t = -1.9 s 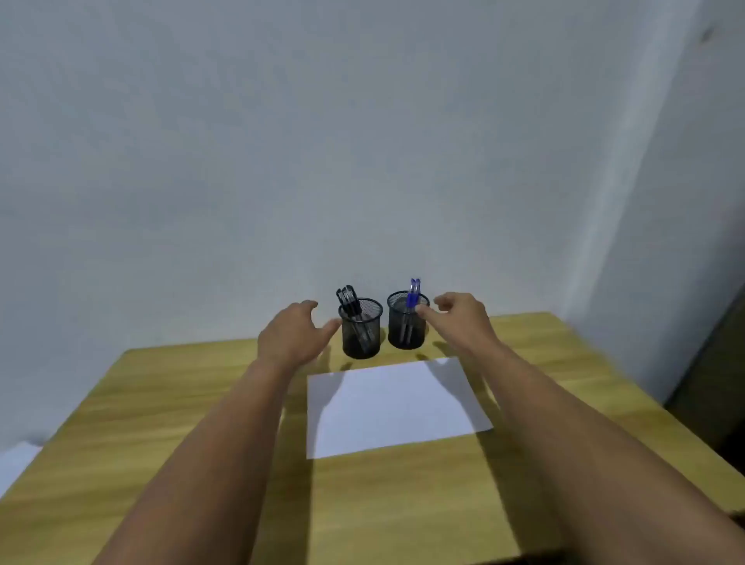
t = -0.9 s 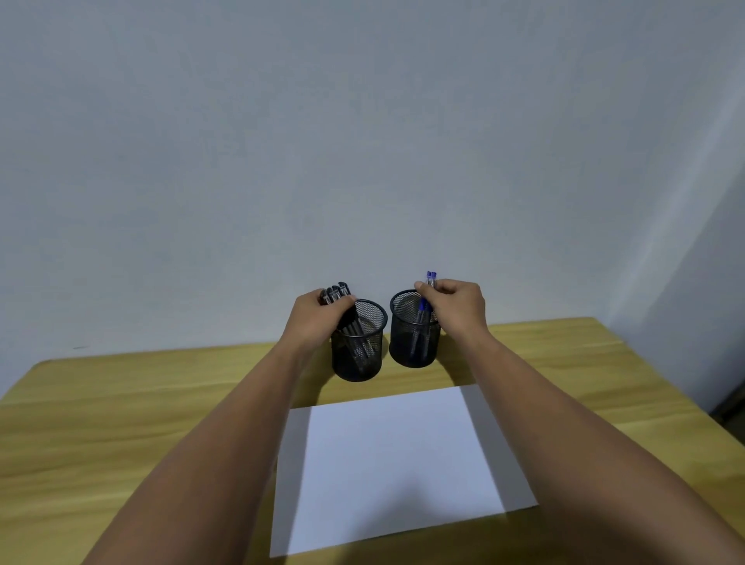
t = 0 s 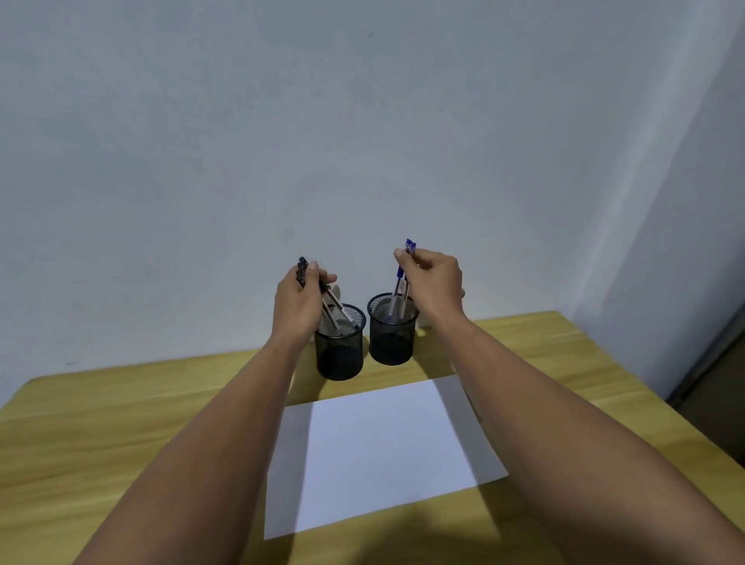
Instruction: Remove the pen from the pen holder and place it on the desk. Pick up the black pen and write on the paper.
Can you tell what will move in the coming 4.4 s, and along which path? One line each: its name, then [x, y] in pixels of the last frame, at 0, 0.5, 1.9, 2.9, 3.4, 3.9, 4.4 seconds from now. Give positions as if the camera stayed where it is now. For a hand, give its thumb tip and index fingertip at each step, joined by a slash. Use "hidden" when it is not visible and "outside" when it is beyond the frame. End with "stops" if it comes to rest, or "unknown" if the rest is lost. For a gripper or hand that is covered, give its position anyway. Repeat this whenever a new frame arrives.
bunch of black pens: [325, 296] [236, 329] [138, 509] [116, 516] [123, 512] stops
pair of blue pens: [403, 278] [334, 278] [214, 486] [206, 495] stops
black pen: hidden hidden hidden [178, 499] [180, 453] [263, 444] [339, 390]
clear pen cap with black clip: hidden hidden hidden hidden hidden [222, 459] [291, 438]
left hand: [312, 262]/[328, 277] [241, 246]/[263, 272] [154, 453]/[136, 440] [153, 469]/[136, 464] [131, 437]/[136, 403] [216, 471]/[222, 464] [285, 436]/[296, 466]
right hand: [399, 245]/[398, 263] [323, 231]/[320, 250] [197, 437]/[210, 428] [167, 462]/[187, 454] [177, 430]/[185, 436] [284, 435]/[284, 438] [333, 375]/[320, 394]

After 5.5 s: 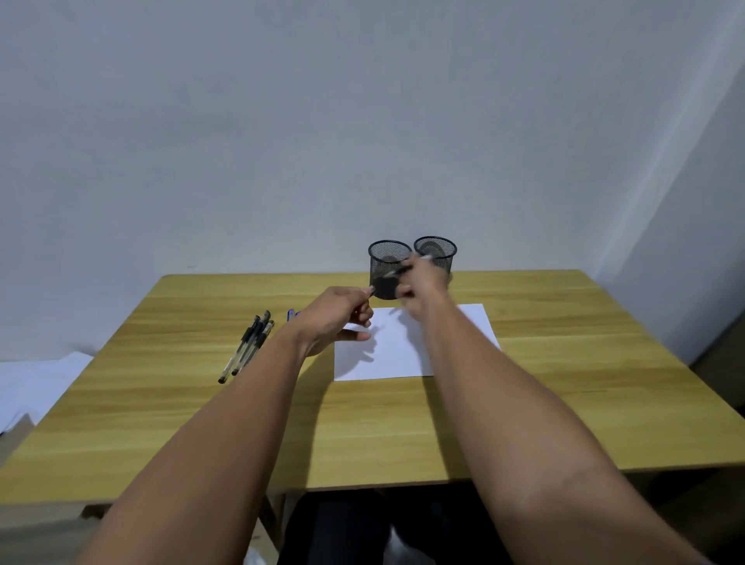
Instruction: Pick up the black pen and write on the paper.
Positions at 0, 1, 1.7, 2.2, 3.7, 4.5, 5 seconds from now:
black pen: [407, 267] [409, 321] [418, 311] [419, 323] [435, 320] [394, 306] [392, 313]
white sheet of paper: [413, 341] [423, 342] [437, 356] [439, 382] [434, 358] [444, 359] [444, 359]
clear pen cap with black clip: [369, 291] hidden hidden hidden hidden [311, 320] [311, 320]
left hand: [370, 291]/[364, 310] [357, 342]/[352, 319] [356, 322]/[353, 300] [382, 353]/[365, 342] [354, 342]/[355, 337] [361, 352]/[359, 329] [361, 352]/[352, 329]
right hand: [408, 261]/[408, 265] [406, 333]/[401, 318] [426, 323]/[413, 308] [412, 335]/[413, 324] [436, 330]/[431, 319] [384, 292]/[372, 306] [366, 298]/[370, 320]

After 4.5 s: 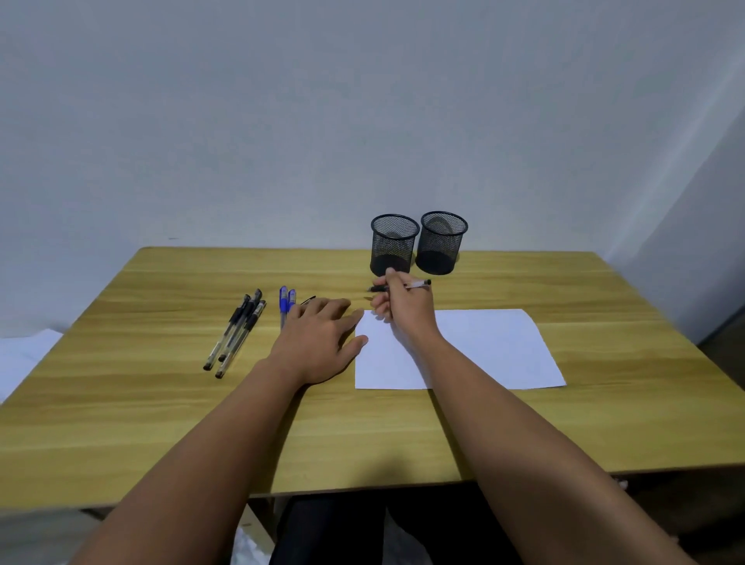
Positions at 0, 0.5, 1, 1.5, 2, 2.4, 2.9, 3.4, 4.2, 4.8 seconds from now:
black pen: [399, 287] [397, 295] [392, 297] [391, 297] [400, 292] [394, 295] [395, 293] [396, 294] [401, 291] [413, 268]
left hand: [362, 337]/[360, 312] [363, 337]/[352, 312] [363, 336]/[354, 311] [364, 337]/[354, 308] [364, 336]/[354, 309] [364, 336]/[354, 309] [365, 336]/[355, 309] [364, 336]/[354, 309] [363, 338]/[354, 310] [325, 301]/[318, 286]
right hand: [388, 271]/[375, 287] [368, 278]/[373, 302] [364, 291]/[371, 313] [365, 291]/[372, 314] [366, 284]/[378, 309] [363, 294]/[375, 313] [368, 294]/[376, 312] [372, 296]/[383, 314] [382, 294]/[397, 306] [371, 256]/[385, 277]

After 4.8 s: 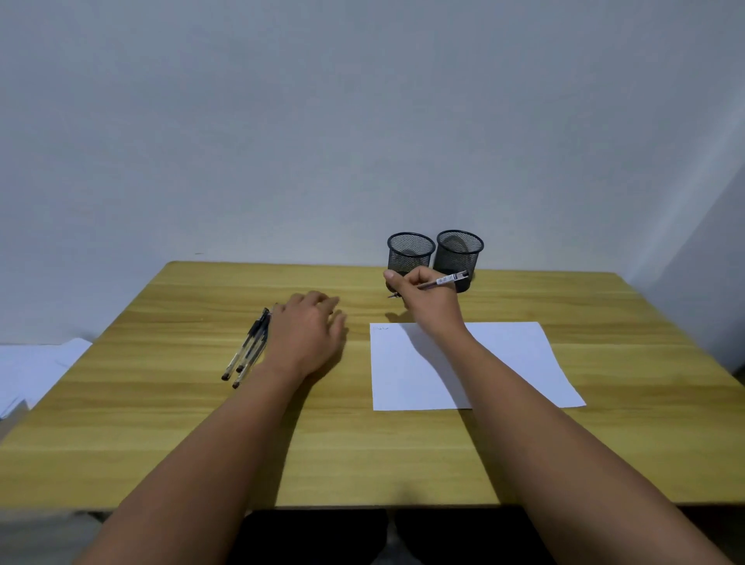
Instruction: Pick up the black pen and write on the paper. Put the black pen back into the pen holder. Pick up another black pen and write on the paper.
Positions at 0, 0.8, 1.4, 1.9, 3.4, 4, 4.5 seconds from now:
bunch of black pens: [248, 347] [248, 347] [248, 347] [248, 347] [248, 347] [248, 349] [231, 357]
black pen: [430, 284] [417, 301] [442, 314] [450, 320] [411, 249] stops
clear pen cap with black clip: [338, 309] [359, 301] [410, 285] [434, 299] [406, 223] stops
left hand: [342, 316]/[335, 301] [357, 306]/[361, 299] [408, 275]/[406, 270] [431, 288]/[439, 292] [407, 268]/[384, 247] [266, 314]/[276, 304] [252, 328]/[264, 318]
right hand: [388, 272]/[402, 293] [410, 298]/[411, 302] [437, 322]/[434, 319] [457, 333]/[451, 332] [408, 228]/[405, 229] [297, 313]/[293, 319] [254, 340]/[271, 334]

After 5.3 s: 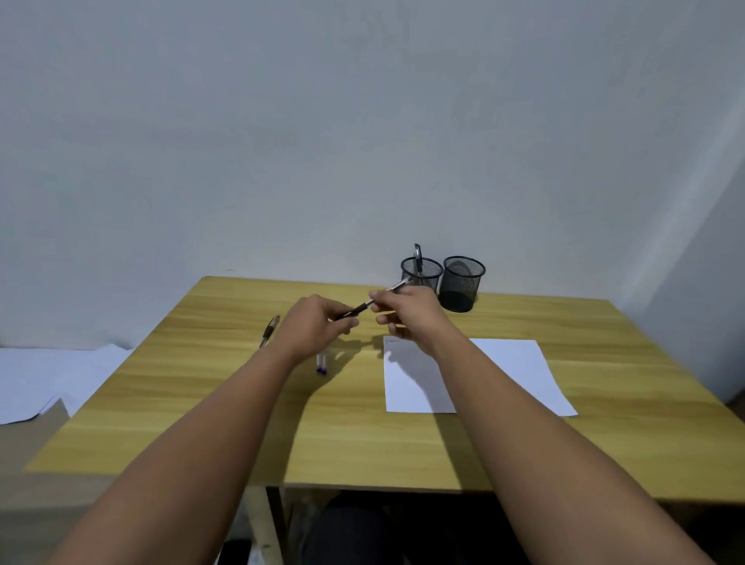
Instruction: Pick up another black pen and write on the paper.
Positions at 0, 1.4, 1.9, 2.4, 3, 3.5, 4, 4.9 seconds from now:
black pen: [372, 301] [466, 314] [441, 321] [427, 345] [428, 342] [449, 320] [438, 327] [432, 329]
clear pen cap with black clip: [345, 316] [369, 337] hidden hidden hidden hidden hidden hidden
left hand: [356, 320]/[356, 319] [370, 338]/[365, 329] [391, 359]/[385, 342] [391, 355]/[388, 328] [388, 355]/[389, 344] [387, 357]/[388, 344] [396, 361]/[389, 340] [398, 364]/[388, 339]
right hand: [371, 293]/[373, 300] [445, 303]/[438, 316] [414, 304]/[416, 327] [415, 347]/[407, 331] [411, 340]/[411, 325] [423, 306]/[418, 319] [413, 319]/[419, 340] [411, 327]/[422, 346]

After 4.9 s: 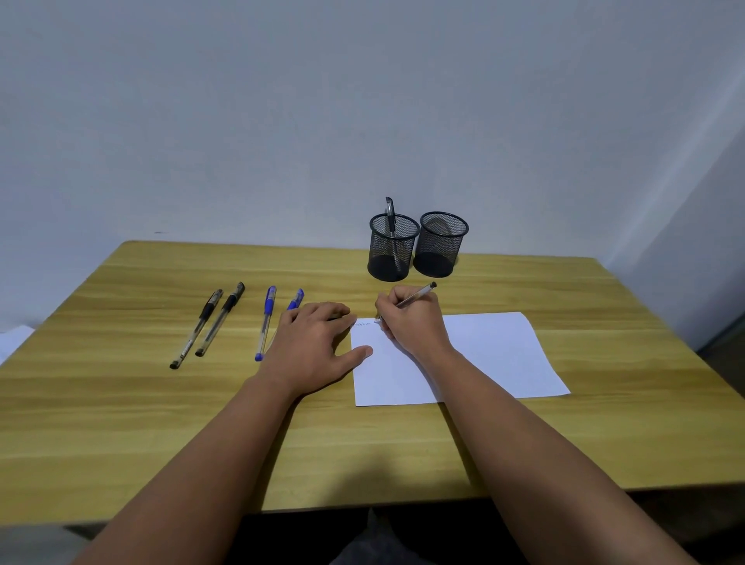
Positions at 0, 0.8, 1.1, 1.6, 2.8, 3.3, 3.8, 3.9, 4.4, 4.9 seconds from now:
black pen: [407, 301] [420, 293] [415, 296] [409, 298] [413, 296] [414, 287] [435, 278] [440, 270] [411, 287] [431, 291]
clear pen cap with black clip: hidden hidden hidden hidden hidden hidden [329, 319] [329, 319] [331, 312] [370, 300]
left hand: [367, 346]/[356, 314] [367, 345]/[354, 313] [366, 346]/[356, 315] [367, 345]/[355, 314] [367, 345]/[355, 310] [365, 339]/[354, 305] [351, 316]/[341, 293] [327, 299]/[322, 284] [322, 310]/[322, 308] [355, 302]/[361, 300]
right hand: [382, 300]/[396, 322] [390, 268]/[391, 307] [386, 289]/[395, 313] [387, 299]/[393, 318] [395, 299]/[406, 316] [397, 292]/[409, 307] [399, 259]/[408, 293] [401, 252]/[413, 287] [396, 278]/[394, 290] [416, 283]/[416, 292]

